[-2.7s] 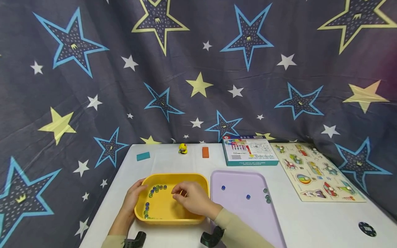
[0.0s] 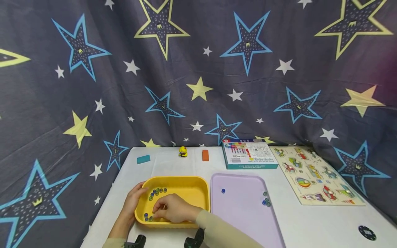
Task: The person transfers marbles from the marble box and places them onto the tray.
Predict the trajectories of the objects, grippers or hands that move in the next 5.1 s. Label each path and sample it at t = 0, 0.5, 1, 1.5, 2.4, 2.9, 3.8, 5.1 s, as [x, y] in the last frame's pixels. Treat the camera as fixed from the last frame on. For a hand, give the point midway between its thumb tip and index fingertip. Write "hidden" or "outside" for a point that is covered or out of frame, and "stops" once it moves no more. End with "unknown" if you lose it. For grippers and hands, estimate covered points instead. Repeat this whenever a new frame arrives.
green glass marble: [153, 214] [183, 196] [212, 189] [232, 187] [232, 193] [233, 191] [263, 196] [263, 196]
right hand: [159, 216] [187, 199] [217, 190] [238, 188] [239, 195] [239, 192] [213, 182] [169, 222]

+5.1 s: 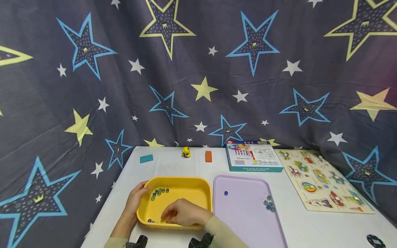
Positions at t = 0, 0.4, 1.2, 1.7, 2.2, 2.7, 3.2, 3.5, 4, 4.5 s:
green glass marble: hidden hidden [165, 221] [180, 201] [211, 180] [231, 180] [230, 187] stops
right hand: [171, 223] [171, 226] [171, 222] [183, 202] [216, 182] [236, 181] [237, 188] [236, 189] [236, 181] [210, 181]

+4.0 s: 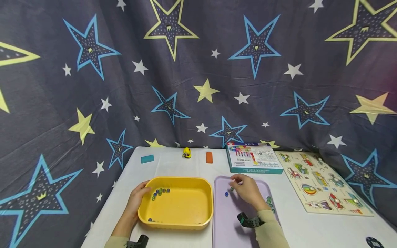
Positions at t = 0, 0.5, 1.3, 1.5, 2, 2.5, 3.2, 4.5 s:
blue glass marble: hidden hidden hidden hidden hidden hidden [160, 214] [223, 179]
right hand: [236, 182] [212, 182] [167, 213] [164, 217] [160, 220] [160, 223] [166, 215] [228, 180]

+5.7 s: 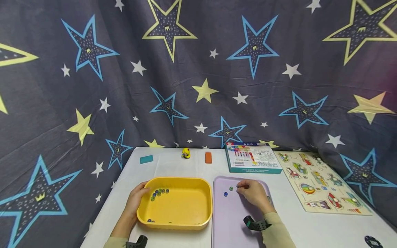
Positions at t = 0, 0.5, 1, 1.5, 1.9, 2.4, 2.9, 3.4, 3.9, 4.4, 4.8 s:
green glass marble: [170, 223] [170, 223] [170, 223] [170, 223] hidden hidden hidden hidden [166, 222] [169, 211] [189, 199]
right hand: [244, 189] [244, 187] [224, 179] [184, 204] [172, 220] [173, 223] [172, 225] [172, 225] [172, 225] [174, 213] [192, 201]

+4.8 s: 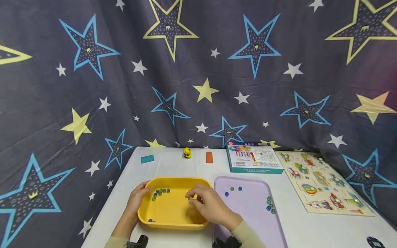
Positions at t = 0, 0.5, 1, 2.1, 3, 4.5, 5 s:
green glass marble: [190, 199] [218, 178] [235, 181] [237, 188] [268, 194] stops
right hand: [193, 201] [222, 179] [240, 182] [243, 189] [196, 194] [163, 222] [159, 223]

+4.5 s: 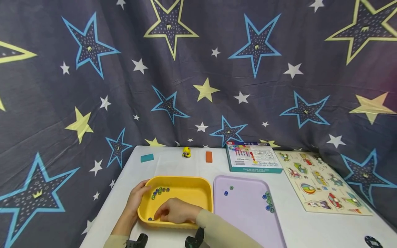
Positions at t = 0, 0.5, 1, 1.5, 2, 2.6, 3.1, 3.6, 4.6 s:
dark glass marble: hidden hidden hidden hidden [153, 219] [164, 212] [189, 193] [215, 181] [238, 185]
right hand: [163, 221] [159, 222] [160, 223] [162, 224] [160, 221] [169, 214] [194, 195] [220, 182] [245, 186]

